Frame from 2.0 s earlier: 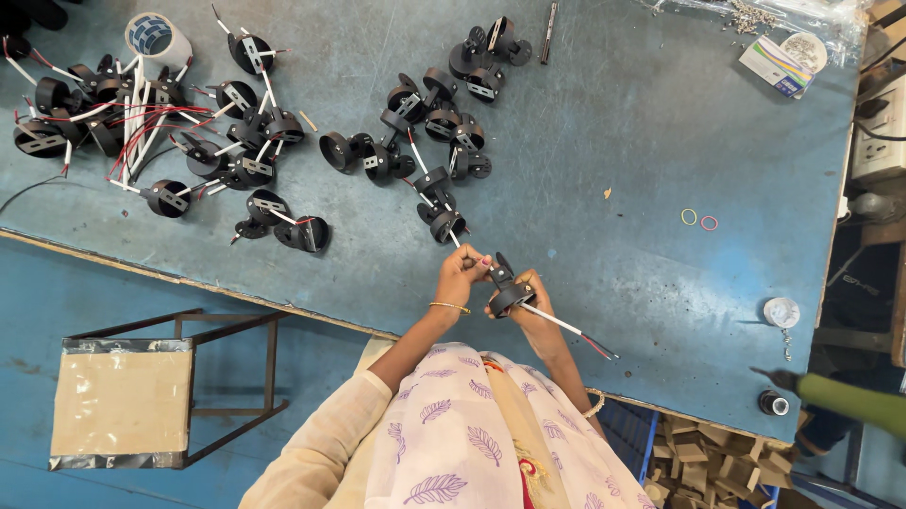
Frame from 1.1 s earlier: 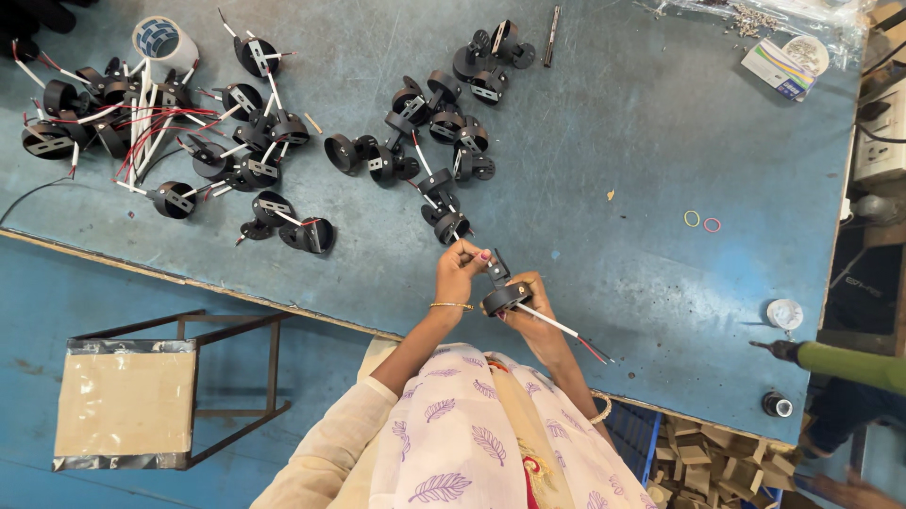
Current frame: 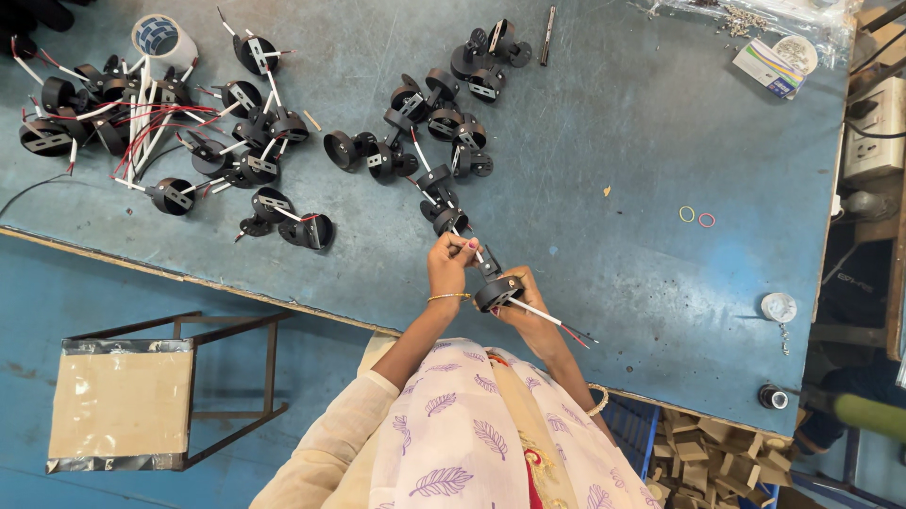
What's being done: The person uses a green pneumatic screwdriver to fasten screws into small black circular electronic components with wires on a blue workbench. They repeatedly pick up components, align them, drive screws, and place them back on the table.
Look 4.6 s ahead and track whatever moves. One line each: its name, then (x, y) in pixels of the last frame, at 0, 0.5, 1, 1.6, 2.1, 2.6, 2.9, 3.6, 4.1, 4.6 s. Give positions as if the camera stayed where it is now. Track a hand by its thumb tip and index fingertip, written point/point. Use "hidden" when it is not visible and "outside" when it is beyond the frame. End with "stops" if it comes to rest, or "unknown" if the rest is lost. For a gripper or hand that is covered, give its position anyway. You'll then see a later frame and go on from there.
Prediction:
black round fixture with white wire: (495, 287) (506, 290) (515, 271) (515, 279) (516, 276) (515, 277) (517, 278) (517, 278) (523, 283) (528, 279)
green pneumatic screwdriver: (866, 411) (866, 411) (866, 411) (807, 283) (628, 225) (605, 224) (599, 220) (589, 225) (629, 221) (694, 218)
left hand: (473, 239)/(470, 247) (474, 238)/(465, 233) (514, 289)/(510, 272) (515, 296)/(519, 277) (517, 291)/(517, 277) (518, 293)/(519, 278) (518, 293)/(520, 278) (517, 296)/(521, 275) (504, 302)/(501, 271) (534, 302)/(528, 276)
right hand: (495, 308)/(501, 281) (502, 305)/(510, 282) (640, 357)/(651, 353) (795, 332)/(808, 337) (592, 251)/(602, 248) (572, 244)/(580, 243) (572, 238)/(582, 238) (587, 241)/(596, 242) (685, 270)/(692, 277) (675, 269)/(683, 276)

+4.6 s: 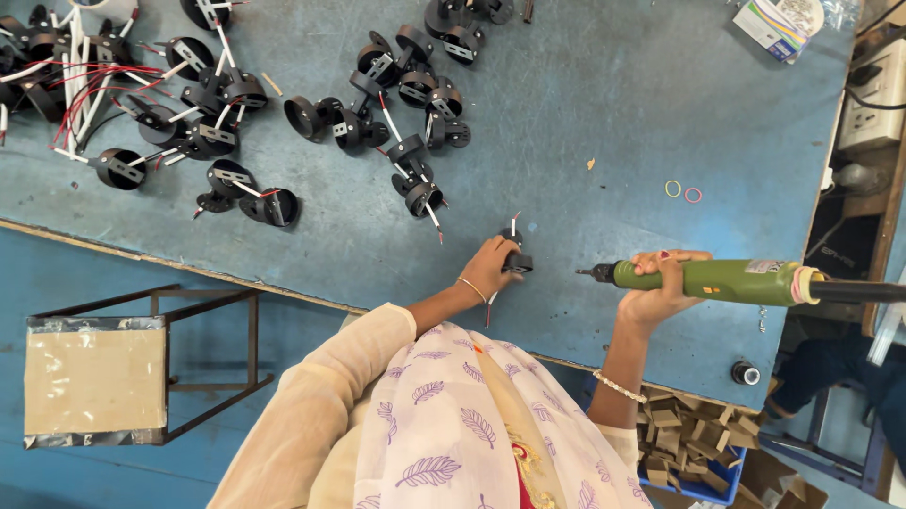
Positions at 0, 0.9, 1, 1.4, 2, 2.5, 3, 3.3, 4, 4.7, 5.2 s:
black round fixture with white wire: (515, 257) (525, 266) (526, 266) (530, 265) (531, 265) (527, 264) (527, 263) (529, 263) (517, 284) (454, 267) (318, 178)
green pneumatic screwdriver: (708, 279) (666, 268) (659, 269) (652, 272) (637, 278) (623, 288) (620, 288) (649, 286) (776, 335) (759, 331) (719, 303)
left hand: (520, 281)/(515, 255) (525, 284)/(531, 267) (526, 284)/(531, 267) (526, 280)/(531, 266) (526, 278)/(533, 264) (526, 279)/(533, 265) (524, 277)/(531, 264) (526, 279)/(533, 262) (522, 282)/(518, 264) (449, 262)/(453, 244) (310, 179)/(307, 167)
right hand: (667, 256)/(675, 263) (626, 250)/(639, 253) (620, 252)/(633, 254) (612, 256)/(623, 258) (599, 262)/(611, 262) (583, 270)/(595, 268) (580, 271)/(593, 266) (610, 268)/(622, 267) (730, 303)/(743, 309) (738, 304)/(754, 310) (718, 290)/(730, 294)

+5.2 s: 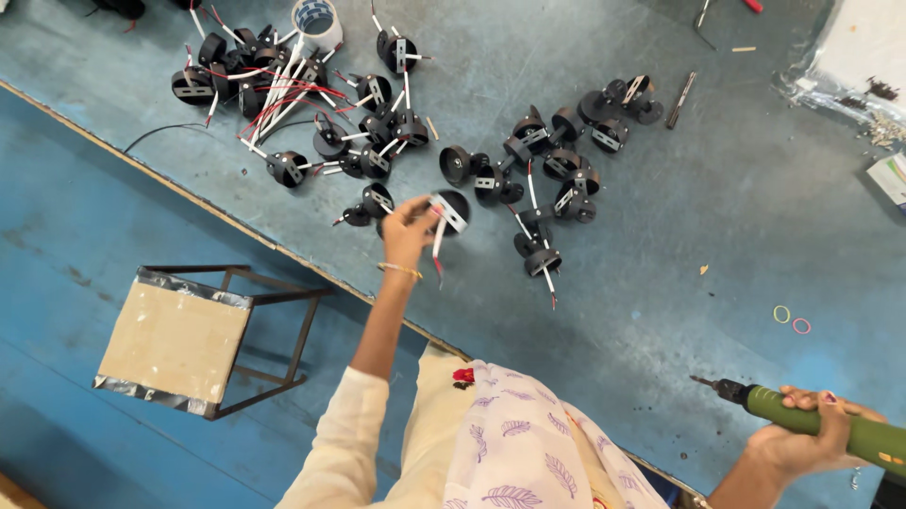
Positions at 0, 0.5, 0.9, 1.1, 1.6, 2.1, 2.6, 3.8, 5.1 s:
black round fixture with white wire: (447, 212) (396, 167) (422, 161) stops
green pneumatic screwdriver: (821, 421) (824, 433) (834, 426) (852, 432) outside stops
black round fixture with white wire: (531, 222) (531, 222) (536, 222) (542, 218) (586, 261) (618, 335) (610, 333) (607, 340) (589, 311)
left hand: (436, 211)/(433, 201) (376, 156)/(366, 161) (536, 234)/(525, 210) (537, 226)/(536, 206) (544, 280)/(574, 265) (570, 344)/(607, 339) (578, 371)/(588, 301) (584, 344)/(583, 344) (565, 307)/(568, 295)
right hand: (815, 408)/(829, 415) (822, 422)/(826, 433) (815, 412)/(832, 421) (815, 412)/(828, 422) (669, 415)/(660, 396) (615, 340)/(609, 314) (612, 342)/(611, 338) (594, 343)/(600, 322) (580, 307)/(590, 301)

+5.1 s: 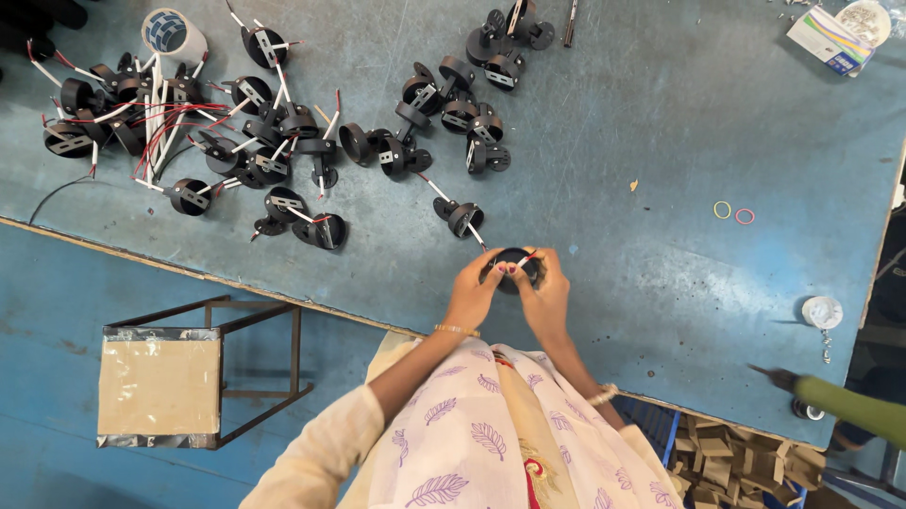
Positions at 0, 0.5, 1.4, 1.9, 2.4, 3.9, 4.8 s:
black round fixture with white wire: (512, 269) (518, 251) (525, 251) (523, 249) (526, 249) (530, 257) (495, 264)
left hand: (501, 267)/(504, 252) (512, 247)/(511, 235) (518, 245)/(518, 232) (517, 244)/(516, 229) (521, 261)/(518, 229) (522, 248)/(519, 231) (472, 272)/(477, 250)
right hand: (511, 265)/(522, 255) (520, 250)/(525, 230) (526, 245)/(530, 233) (525, 245)/(529, 232) (529, 255)/(532, 249) (548, 255)/(541, 259) (516, 268)/(500, 270)

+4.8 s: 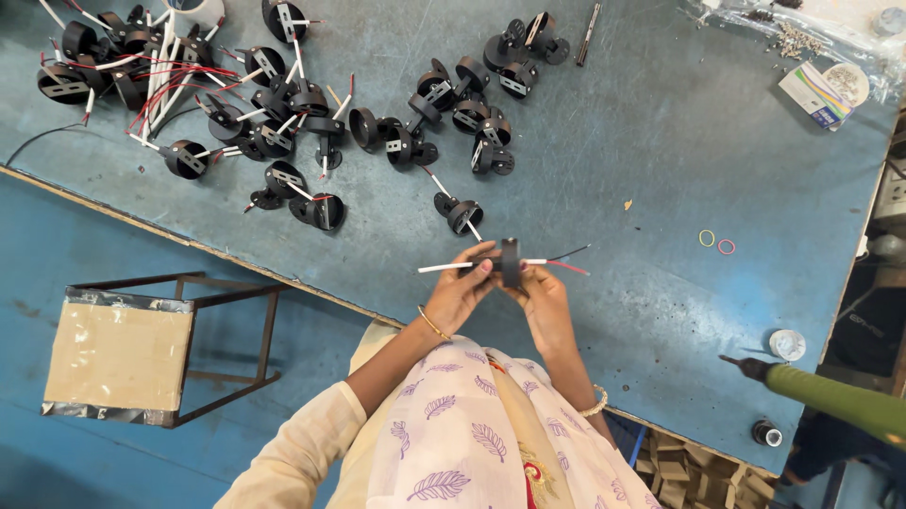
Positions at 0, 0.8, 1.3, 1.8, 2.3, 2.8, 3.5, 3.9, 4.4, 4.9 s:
black round fixture with white wire: (507, 263) (510, 276) (510, 276) (512, 276) (514, 278) (506, 274) (472, 288) (470, 290) (464, 278) (461, 275)
left hand: (486, 267)/(490, 247) (488, 268)/(499, 264) (486, 266)/(498, 264) (488, 266)/(500, 264) (490, 268)/(500, 266) (473, 255)/(494, 263) (443, 253)/(461, 274) (445, 257)/(458, 274) (434, 252)/(451, 267) (429, 251)/(447, 264)
right hand: (526, 269)/(510, 270) (548, 273)/(541, 268) (544, 280)/(541, 277) (546, 284)/(543, 274) (549, 284)/(546, 279) (547, 285)/(549, 264) (472, 301)/(480, 269) (467, 300)/(474, 272) (470, 294)/(477, 276) (466, 286)/(467, 267)

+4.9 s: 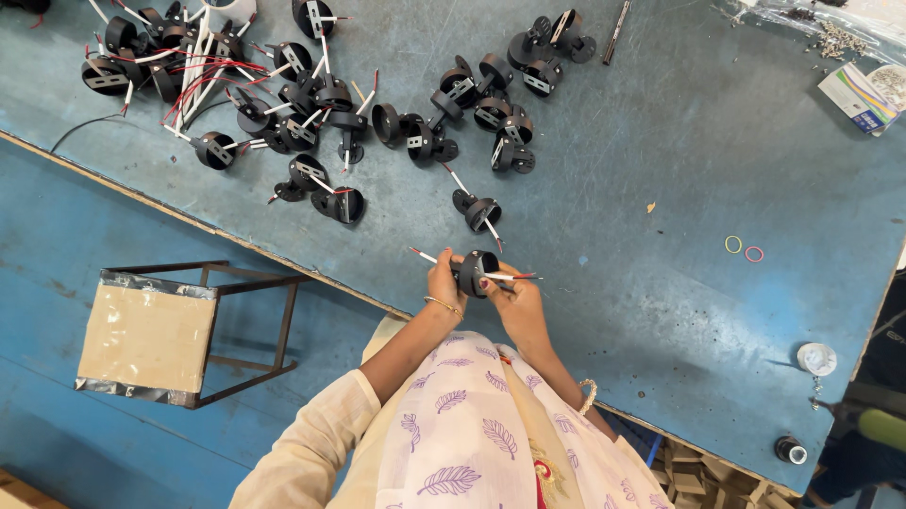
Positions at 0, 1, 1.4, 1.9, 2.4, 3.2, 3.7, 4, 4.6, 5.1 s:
green pneumatic screwdriver: (881, 427) (881, 427) (881, 427) (881, 427) (881, 427) (881, 427) (881, 427) (881, 427) (881, 427) (904, 388)
black round fixture with white wire: (477, 273) (479, 271) (487, 267) (515, 279) (516, 280) (501, 278) (505, 278) (501, 277) (517, 281) (524, 281)
left hand: (446, 249)/(463, 262) (448, 247)/(463, 263) (461, 249)/(479, 258) (500, 263)/(481, 233) (512, 279)/(507, 261) (499, 279)/(508, 257) (504, 277)/(506, 257) (502, 277)/(504, 254) (504, 280)/(521, 265) (509, 283)/(524, 278)
right hand: (482, 284)/(483, 265) (483, 279)/(480, 277) (494, 275)/(493, 272) (514, 286)/(536, 270) (513, 284)/(524, 263) (506, 284)/(514, 263) (515, 289)/(531, 260) (655, 371)/(670, 370) (898, 480)/(902, 482) outside/(856, 378)

